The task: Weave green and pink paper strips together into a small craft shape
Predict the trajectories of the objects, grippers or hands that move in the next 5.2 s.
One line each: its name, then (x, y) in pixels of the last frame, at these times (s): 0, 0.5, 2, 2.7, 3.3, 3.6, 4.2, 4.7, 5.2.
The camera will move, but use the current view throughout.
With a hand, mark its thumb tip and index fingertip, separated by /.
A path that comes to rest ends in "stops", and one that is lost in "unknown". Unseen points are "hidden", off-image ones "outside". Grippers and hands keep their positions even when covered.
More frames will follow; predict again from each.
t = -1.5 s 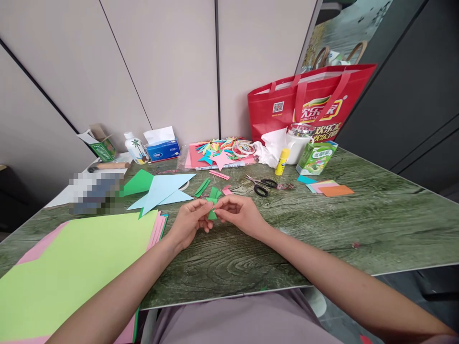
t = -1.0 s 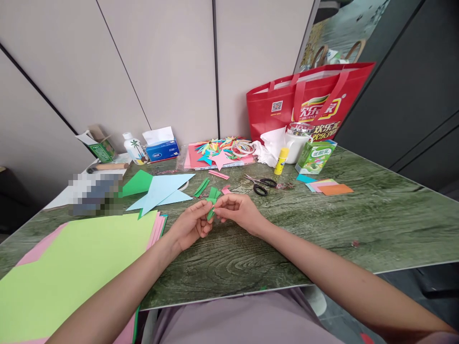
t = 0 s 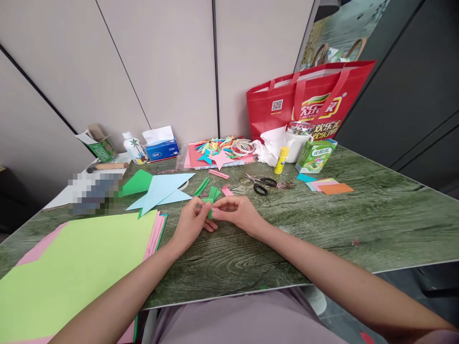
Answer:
left hand: (217, 204)/(209, 209) (217, 205)/(212, 204) (216, 206)/(213, 202) (216, 204)/(216, 200) (216, 202)/(216, 203) stops
right hand: (213, 216)/(215, 211) (216, 210)/(218, 204) (218, 209)/(217, 201) (217, 208)/(214, 203) (217, 208)/(215, 206) (216, 209)/(215, 202) stops

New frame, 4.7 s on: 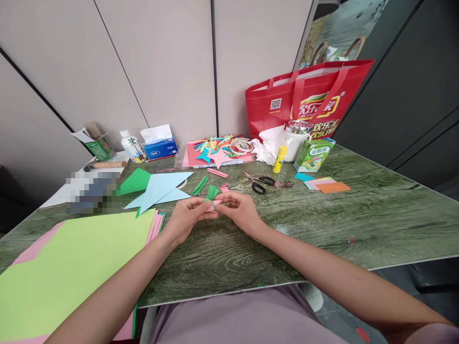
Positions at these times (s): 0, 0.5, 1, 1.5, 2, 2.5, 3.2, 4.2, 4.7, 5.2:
left hand: (214, 204)/(215, 205) (213, 204)/(212, 204) (214, 205)/(212, 203) (215, 206)/(214, 200) (215, 204)/(213, 200) (216, 206)/(213, 200) (214, 204)/(212, 202) (213, 202)/(212, 206) (212, 203)/(206, 208) (213, 204)/(211, 208)
right hand: (215, 207)/(215, 201) (216, 207)/(213, 199) (215, 208)/(213, 199) (216, 209)/(216, 199) (216, 207)/(216, 194) (217, 206)/(215, 196) (214, 210)/(213, 203) (221, 211)/(210, 209) (213, 213)/(215, 210) (212, 212)/(218, 207)

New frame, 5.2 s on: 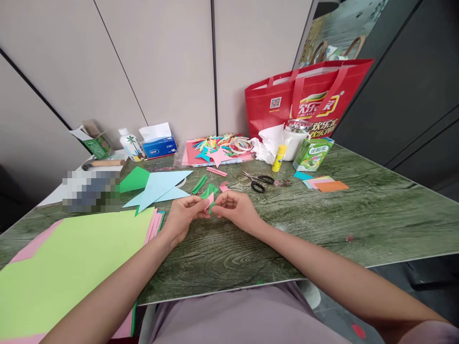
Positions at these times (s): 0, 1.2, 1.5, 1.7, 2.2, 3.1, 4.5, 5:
green and pink woven paper piece: (210, 202) (213, 204) (197, 191) (196, 191) (193, 189) (202, 205) stops
black-handled scissors: (257, 181) (257, 181) (257, 181) (253, 179) (234, 174) (211, 211) stops
left hand: (212, 202)/(210, 207) (214, 204)/(209, 211) (200, 192)/(196, 197) (199, 191)/(195, 196) (195, 189)/(192, 194) (205, 204)/(199, 209) (208, 207)/(200, 211) (210, 209)/(200, 212)
right hand: (211, 211)/(217, 206) (210, 217)/(214, 208) (242, 180)/(235, 179) (258, 183)/(256, 179) (237, 176)/(233, 169) (226, 208)/(214, 209) (221, 214)/(213, 213) (220, 211)/(214, 211)

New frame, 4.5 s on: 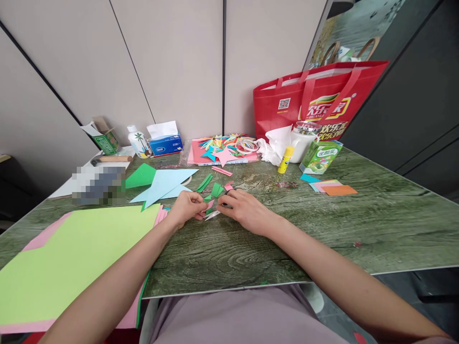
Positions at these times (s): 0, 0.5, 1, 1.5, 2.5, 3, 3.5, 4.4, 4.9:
black-handled scissors: (218, 212) (217, 210) (218, 212) (218, 211) (217, 210) (218, 210) (219, 210) (253, 199) (274, 192)
left hand: (213, 205)/(206, 209) (215, 207)/(206, 209) (214, 205)/(206, 209) (213, 206)/(206, 209) (213, 205)/(205, 208) (212, 205)/(205, 209) (212, 204)/(205, 208) (209, 196)/(203, 200) (212, 199)/(205, 204)
right hand: (226, 212)/(218, 211) (226, 210)/(219, 209) (228, 212)/(220, 212) (228, 210)/(220, 211) (226, 210)/(217, 209) (228, 209)/(220, 211) (228, 209)/(220, 210) (248, 183)/(246, 186) unknown

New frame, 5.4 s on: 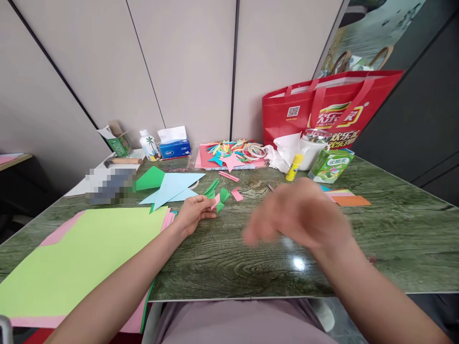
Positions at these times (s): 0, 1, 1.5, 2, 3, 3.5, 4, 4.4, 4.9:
right hand: (270, 210)/(245, 223) (222, 210)/(228, 202) (226, 208)/(218, 204) (226, 209)/(221, 209) (226, 209)/(221, 209) (223, 209)/(222, 205) (224, 209)/(226, 204) (221, 209)/(226, 200) (225, 209)/(227, 204)

